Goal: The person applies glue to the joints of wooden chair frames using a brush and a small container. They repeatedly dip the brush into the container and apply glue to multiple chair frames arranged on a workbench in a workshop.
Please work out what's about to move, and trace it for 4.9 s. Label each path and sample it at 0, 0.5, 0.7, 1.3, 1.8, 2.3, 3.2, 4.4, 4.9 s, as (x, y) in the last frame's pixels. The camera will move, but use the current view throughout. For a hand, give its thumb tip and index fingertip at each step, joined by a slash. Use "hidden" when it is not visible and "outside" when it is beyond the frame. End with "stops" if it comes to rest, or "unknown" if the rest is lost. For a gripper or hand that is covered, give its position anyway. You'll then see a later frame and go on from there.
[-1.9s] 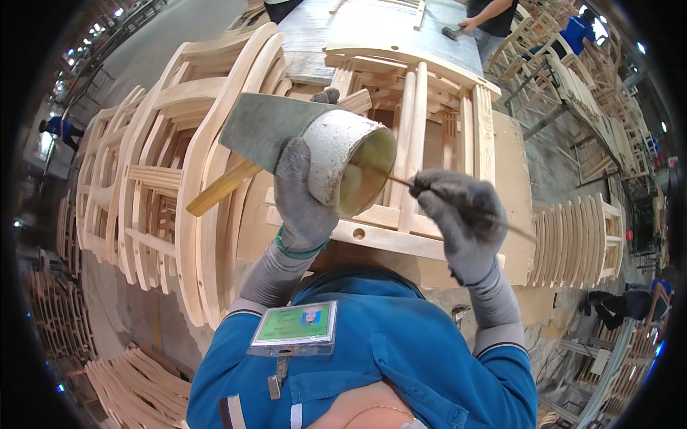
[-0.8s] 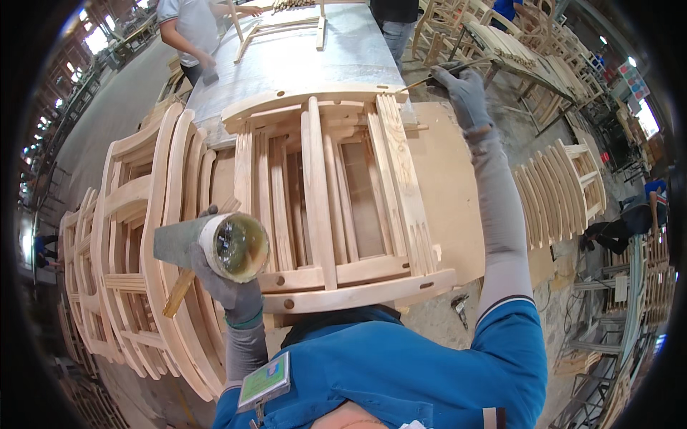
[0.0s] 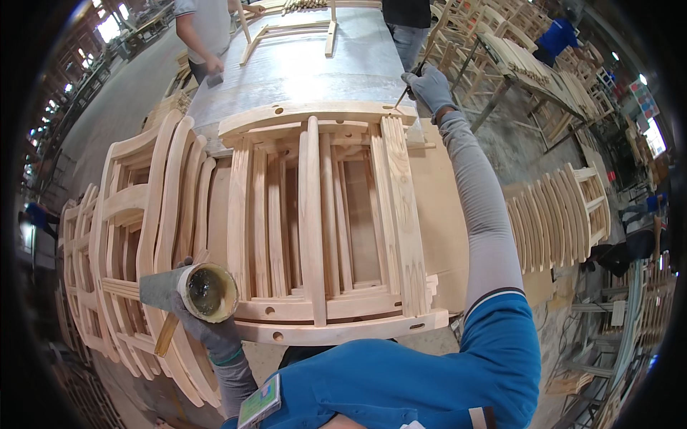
white glue cup: (207, 292) (213, 298) (213, 303) (231, 287) (200, 341) (196, 369) (223, 397) (205, 398) (210, 343)
thin glue brush: (414, 75) (395, 78) (406, 78) (427, 95) (284, 374) (280, 399) outside (312, 428) (402, 370)
flat wooden stick: (171, 325) (172, 334) (172, 340) (189, 316) (156, 359) (145, 386) (143, 409) (133, 406) (164, 375)
gray metal scraper: (160, 290) (165, 297) (163, 304) (185, 276) (146, 327) (140, 360) (151, 388) (133, 385) (148, 343)
left hand: (175, 295)/(181, 266) (177, 301)/(184, 271) (178, 306)/(187, 276) (198, 287)/(206, 268) (164, 344)/(170, 305) (152, 375)/(155, 315) (159, 400)/(158, 340) (152, 402)/(141, 334) (201, 353)/(164, 323)
right hand: (403, 75)/(411, 77) (388, 75)/(396, 77) (391, 70)/(406, 78) (419, 87)/(413, 85) (264, 369)/(266, 362) (265, 396)/(267, 396) outside (299, 421)/(295, 428) (414, 386)/(425, 377)

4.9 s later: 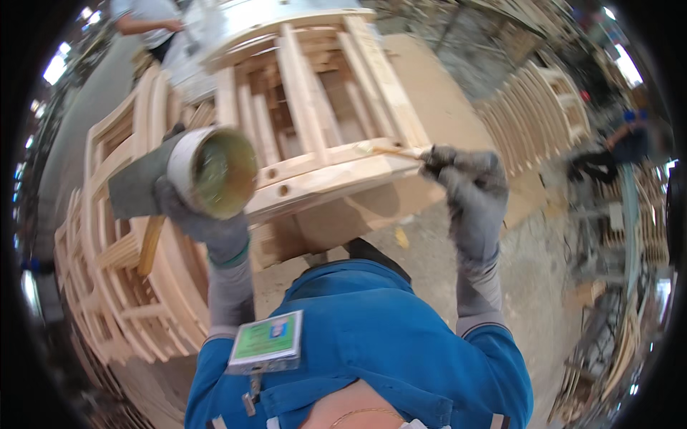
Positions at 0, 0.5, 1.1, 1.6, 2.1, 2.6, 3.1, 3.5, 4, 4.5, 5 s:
white glue cup: (215, 172) (239, 181) (235, 184) (238, 183) (235, 185) (234, 178) (428, 224) (442, 275) (420, 336) outside outside
thin glue brush: (429, 158) (481, 153) (480, 142) (469, 141) (470, 149) (469, 156) (470, 152) (470, 152) hidden hidden hidden
flat wooden stick: (152, 236) (189, 213) (190, 215) (190, 215) (188, 216) (176, 205) (396, 155) (508, 250) (511, 404) outside outside
gray metal scraper: (140, 184) (183, 173) (181, 177) (183, 176) (179, 178) (172, 162) (443, 152) (452, 215) (420, 298) (493, 418) outside
left hand: (203, 179)/(164, 161) (199, 176)/(214, 150) (198, 180)/(211, 153) (200, 179)/(213, 152) (196, 181)/(212, 153) (188, 169)/(217, 134) (423, 235)/(439, 186) (423, 290)/(445, 236) (418, 314)/(432, 318) outside/(486, 424) outside
right hand: (449, 174)/(455, 161) (484, 150)/(483, 146) (468, 143)/(470, 140) (448, 140)/(455, 145) (464, 140)/(466, 145) (474, 165)/(466, 164) (468, 195)/(454, 195) (495, 287)/(492, 275) (493, 390)/(504, 379) outside outside

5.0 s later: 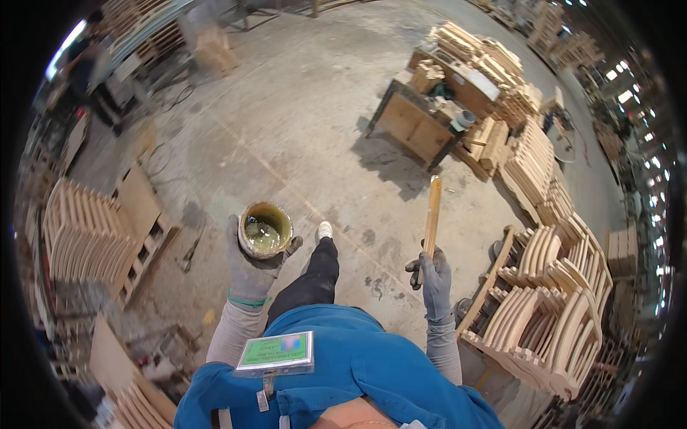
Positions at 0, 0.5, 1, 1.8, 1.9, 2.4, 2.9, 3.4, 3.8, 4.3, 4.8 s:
white glue cup: (265, 231) (340, 77) (327, 61) (381, 32) (382, 29) (381, 44) (378, 52) (386, 129) (400, 169) (427, 130) (418, 87)
flat wooden stick: (432, 225) (488, 114) (482, 76) (466, 66) (466, 66) hidden hidden hidden hidden hidden hidden
gray metal scraper: (203, 198) (317, 60) (310, 48) (369, 21) (370, 17) (365, 42) (356, 55) (369, 160) (390, 213) (412, 167) (389, 111)
plastic glue bottle: hidden (426, 44) (426, 44) (426, 44) (426, 44) (430, 44) outside (408, 14) (406, 0) (394, 10) outside
left hand: (230, 220)/(262, 209) (320, 65)/(345, 69) (322, 53)/(326, 56) (381, 26)/(373, 31) (386, 25)/(376, 31) (369, 40)/(367, 39) (367, 53)/(363, 47) (387, 142)/(367, 135) (397, 197)/(380, 173) (422, 151)/(405, 135) (409, 103)/(390, 77)
right hand: (426, 253)/(421, 246) (489, 136)/(484, 135) (476, 89)/(474, 89) (440, 57)/(448, 56) (426, 51)/(434, 50) (422, 42)/(426, 45) (424, 21)/(429, 18) (407, 4)/outside (403, 2)/outside (392, 30)/outside outside

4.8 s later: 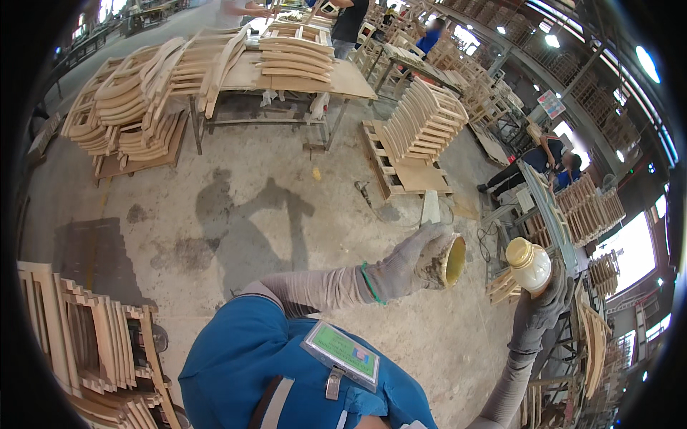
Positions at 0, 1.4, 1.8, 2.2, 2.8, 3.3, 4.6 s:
white glue cup: (444, 261) (427, 252) (410, 242) (423, 247) (431, 242) (425, 243) (417, 253)
gray metal scraper: (430, 208) (413, 205) (392, 196) (408, 200) (414, 195) (408, 197) (411, 207)
plastic glue bottle: (531, 268) (498, 272) (483, 262) (522, 242) (528, 232) (525, 232) (529, 228)
left hand: (433, 226)/(453, 233) (430, 254)/(435, 236) (415, 272)/(418, 224) (423, 259)/(427, 225) (420, 225)/(435, 220) (410, 212)/(432, 218) (414, 243)/(419, 232)
right hand: (535, 278)/(556, 263) (502, 290)/(490, 237) (481, 293)/(500, 247) (536, 257)/(547, 224) (541, 238)/(543, 212) (533, 238)/(544, 211) (531, 219)/(516, 215)

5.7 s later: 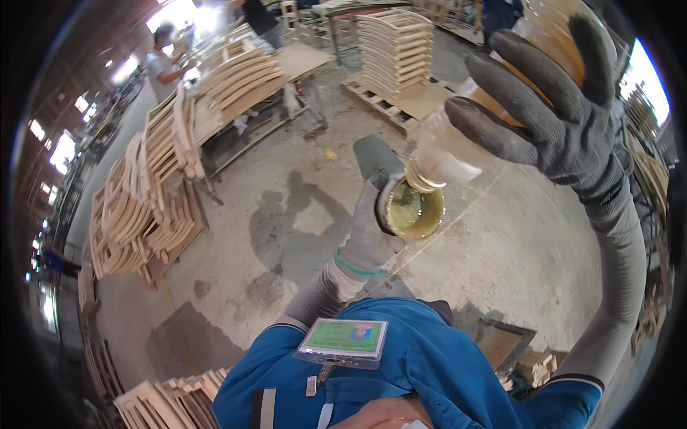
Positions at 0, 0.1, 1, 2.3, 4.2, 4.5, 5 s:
white glue cup: (411, 207) (400, 204) (279, 92) (212, 69) (224, 44) stops
gray metal scraper: (376, 157) (364, 155) (251, 81) (202, 67) (212, 44) stops
plastic glue bottle: (499, 97) (481, 87) (290, 20) (217, 31) (230, 15) stops
left hand: (377, 188)/(404, 177) (374, 191)/(396, 172) (255, 89)/(274, 78) (202, 71)/(210, 65) (223, 46)/(216, 45) (219, 46)/(214, 43) (227, 51)/(213, 48)
right hand: (503, 103)/(457, 105) (491, 102)/(440, 101) (293, 28)/(272, 26) (220, 31)/(210, 31) (232, 15)/(225, 9) (231, 16)/(222, 12) (229, 18)/(221, 13)

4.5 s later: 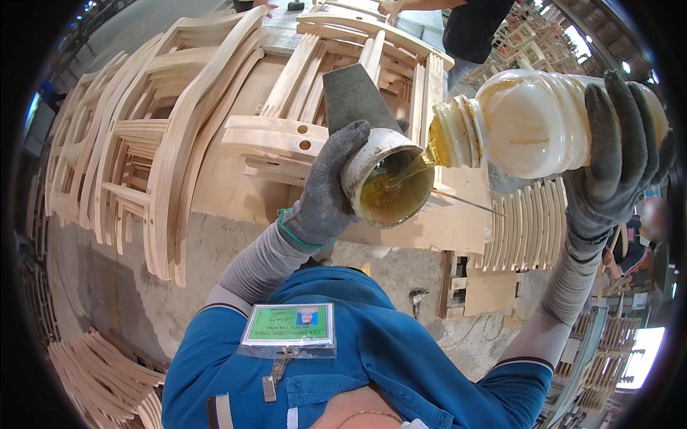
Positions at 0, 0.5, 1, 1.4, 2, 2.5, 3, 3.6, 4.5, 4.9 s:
white glue cup: (388, 179) (373, 183) (375, 180) (379, 170) (379, 162) (391, 177) (334, 168) (314, 160) (322, 156) (322, 157)
gray metal scraper: (355, 99) (337, 100) (337, 102) (335, 101) (329, 105) (355, 121) (288, 121) (268, 119) (275, 112) (274, 115)
plastic glue bottle: (553, 124) (542, 125) (512, 144) (487, 149) (457, 170) (453, 211) (443, 233) (440, 226) stops
left hand: (371, 188)/(371, 132) (374, 223)/(345, 138) (357, 197)/(354, 130) (340, 129)/(380, 123) (342, 122)/(378, 115) (364, 147)/(389, 135) (292, 138)/(337, 129) (273, 134)/(324, 128) (281, 128)/(330, 123) (282, 131)/(327, 122)
right hand: (552, 121)/(576, 79) (542, 130)/(579, 88) (518, 149)/(530, 108) (511, 170)/(505, 115) (471, 191)/(470, 137) (473, 264)/(442, 197) (421, 249)/(439, 218) (429, 221)/(450, 220) (424, 224)/(444, 219) (424, 224)/(443, 219)

